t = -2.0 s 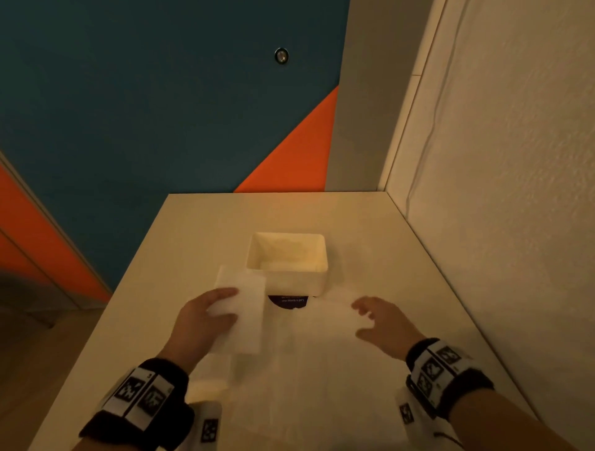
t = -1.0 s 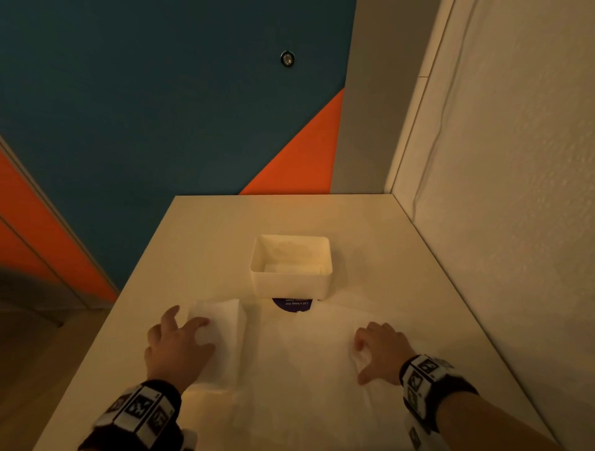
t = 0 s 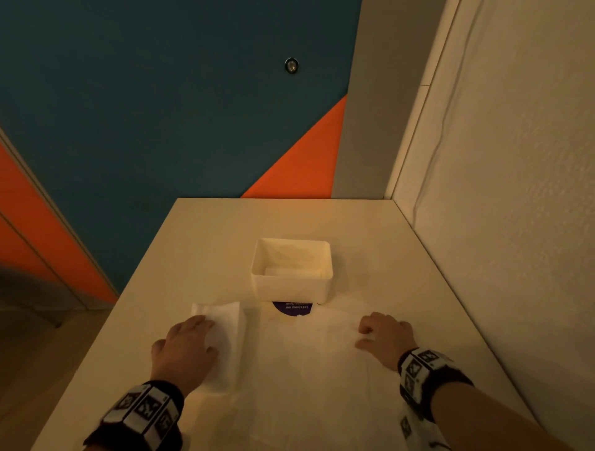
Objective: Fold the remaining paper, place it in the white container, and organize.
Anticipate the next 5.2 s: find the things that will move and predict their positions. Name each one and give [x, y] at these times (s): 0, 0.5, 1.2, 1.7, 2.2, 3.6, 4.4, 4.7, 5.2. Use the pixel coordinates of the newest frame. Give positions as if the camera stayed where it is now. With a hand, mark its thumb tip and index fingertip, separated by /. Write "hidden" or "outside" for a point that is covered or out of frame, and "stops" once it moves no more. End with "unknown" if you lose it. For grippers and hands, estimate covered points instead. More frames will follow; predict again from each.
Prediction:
white paper sheet: [330, 355] [345, 301] [327, 305] [329, 316] [333, 322] [219, 346] [204, 320] stops
white paper sheet: hidden hidden hidden hidden hidden [320, 372] [321, 329] [320, 301] [326, 303]
left hand: [216, 338]/[214, 312] [291, 313]/[300, 312] [298, 296]/[305, 285] [302, 297]/[306, 291] [321, 317]/[337, 306] [208, 349]/[213, 324] [309, 304]/[317, 310] [297, 282]/[305, 289] [292, 288]/[303, 282]
right hand: [353, 341]/[357, 335] [364, 275]/[352, 272] [360, 304]/[350, 289] [384, 291]/[361, 286] [350, 293]/[339, 252] [335, 356]/[349, 357] [335, 292]/[338, 289] [354, 284]/[358, 259] [360, 296]/[349, 291]

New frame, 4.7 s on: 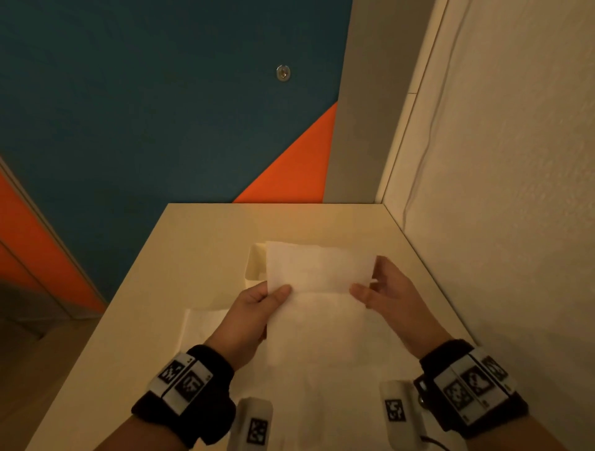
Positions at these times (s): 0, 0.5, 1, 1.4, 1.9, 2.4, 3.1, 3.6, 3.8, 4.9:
white paper sheet: [319, 305] [325, 306] [320, 310] [325, 333] [252, 331] [209, 355] [207, 344] stops
white paper sheet: hidden hidden hidden hidden hidden [324, 367] [334, 359] [321, 298] [327, 301] [322, 319]
left hand: [292, 287]/[300, 293] [287, 293]/[298, 286] [297, 306]/[296, 288] [301, 317]/[316, 303] [250, 323]/[259, 305] [200, 357]/[208, 331] [210, 342]/[202, 313] [301, 311]/[298, 296] [299, 289]/[305, 287] [294, 297]/[305, 289]
right hand: [349, 287]/[352, 262] [354, 300]/[343, 295] [351, 298]/[351, 269] [336, 301]/[327, 259] [322, 323]/[322, 299] [338, 388]/[329, 334] [335, 335]/[339, 331] [343, 277]/[337, 265] [351, 272]/[343, 254] [349, 308]/[346, 265]

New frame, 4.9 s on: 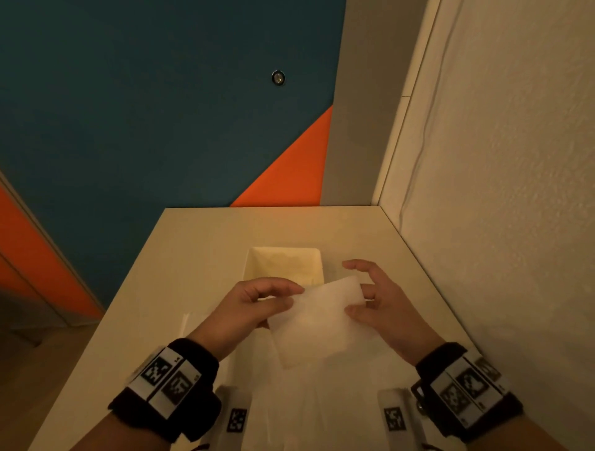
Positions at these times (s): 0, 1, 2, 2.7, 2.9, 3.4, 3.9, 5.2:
white paper sheet: [319, 322] [205, 360] [198, 334] [198, 334] [198, 334] [198, 334] [198, 334] hidden
white paper sheet: hidden [341, 384] [338, 389] [306, 305] [300, 308] [310, 311] [319, 335] [214, 357]
left hand: [292, 300]/[302, 292] [198, 355]/[202, 333] [228, 339]/[226, 313] [303, 293]/[315, 296] [279, 290]/[298, 294] [287, 302]/[297, 294] [291, 317]/[292, 311] [200, 362]/[208, 337]
right hand: [346, 310]/[342, 267] [335, 403]/[335, 346] [338, 361]/[337, 364] [301, 304]/[287, 299] [323, 296]/[316, 283] [341, 312]/[331, 293] [368, 304]/[348, 304] [367, 395]/[361, 336]

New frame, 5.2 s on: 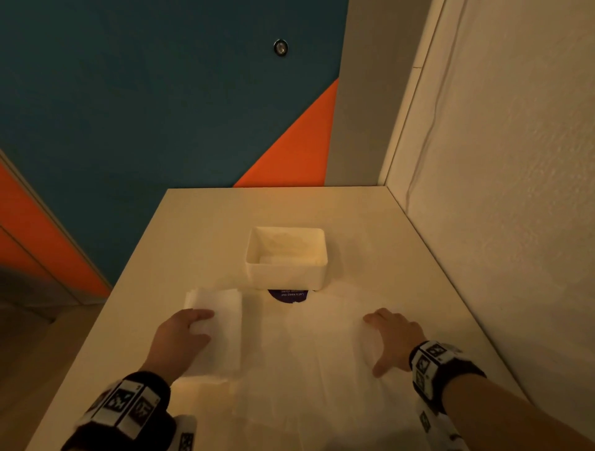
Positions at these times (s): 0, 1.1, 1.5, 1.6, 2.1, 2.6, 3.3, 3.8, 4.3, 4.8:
white paper sheet: [217, 333] [199, 306] [199, 306] [199, 306] [199, 306] [199, 306] [199, 306] hidden hidden hidden
white paper sheet: [344, 342] [355, 313] [331, 284] [326, 288] [326, 285] [329, 300] [246, 305] [211, 332] [197, 302] [197, 302]
white paper sheet: hidden hidden hidden hidden hidden hidden hidden [342, 349] [343, 352] [315, 332]
left hand: [204, 338]/[212, 315] [232, 308]/[234, 294] [308, 283]/[309, 271] [305, 280]/[311, 276] [290, 274]/[301, 262] [294, 283]/[301, 278] [240, 301]/[244, 280] [199, 338]/[201, 311] [210, 331]/[202, 295] [303, 320]/[310, 321]
right hand: [369, 372]/[364, 315] [361, 293]/[361, 278] [345, 258]/[339, 247] [343, 258]/[337, 248] [355, 284]/[345, 268] [354, 281]/[353, 253] [333, 320]/[332, 295] [333, 361]/[341, 311] [343, 323]/[345, 326] [321, 297]/[319, 297]

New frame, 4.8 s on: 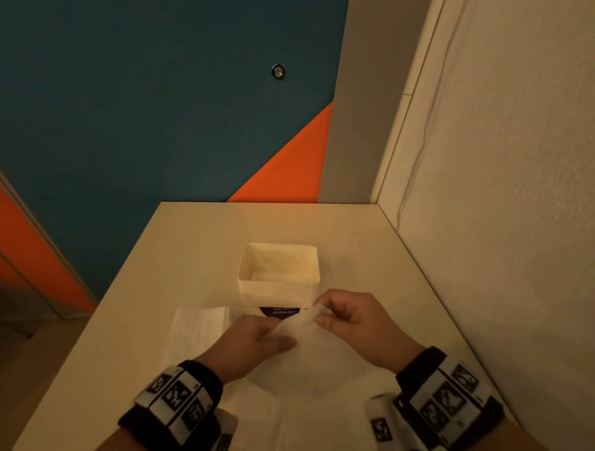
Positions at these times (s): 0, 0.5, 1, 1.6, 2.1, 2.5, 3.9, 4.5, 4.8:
white paper sheet: [307, 353] [298, 303] [317, 323] [312, 327] [226, 324] [200, 353] [189, 328] [189, 328] hidden
white paper sheet: hidden hidden hidden hidden hidden [351, 382] [309, 334] [245, 329] [201, 354]
left hand: [295, 341]/[302, 341] [278, 293]/[287, 296] [267, 296]/[287, 303] [301, 317]/[313, 305] [217, 326]/[223, 300] [189, 356]/[194, 329] [299, 314]/[315, 303] [234, 307]/[228, 270] [187, 343]/[200, 324]
right hand: [314, 318]/[311, 317] [324, 320]/[322, 289] [347, 309]/[341, 313] [334, 302]/[325, 262] [331, 362]/[328, 327] [337, 393]/[341, 343] [316, 296]/[313, 301] [331, 334]/[330, 321] [322, 439]/[319, 349]

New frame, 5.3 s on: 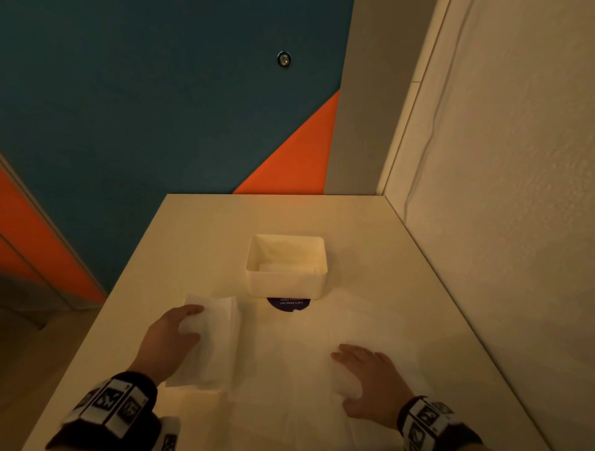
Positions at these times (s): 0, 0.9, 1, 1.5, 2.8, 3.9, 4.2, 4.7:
white paper sheet: [372, 386] [369, 385] [369, 374] [317, 306] [320, 314] [217, 344] [214, 343] [209, 342]
left hand: [194, 335]/[203, 309] [208, 325]/[203, 290] [226, 321]/[223, 291] [328, 329]/[327, 281] [290, 290]/[295, 286] [212, 337]/[214, 320] [205, 344]/[206, 324] [195, 342]/[198, 320]
right hand: [340, 405]/[329, 351] [357, 352]/[365, 359] [362, 338]/[368, 347] [325, 286]/[325, 291] [365, 282]/[350, 272] [329, 388]/[334, 336] [327, 400]/[334, 336] [313, 368]/[327, 360]

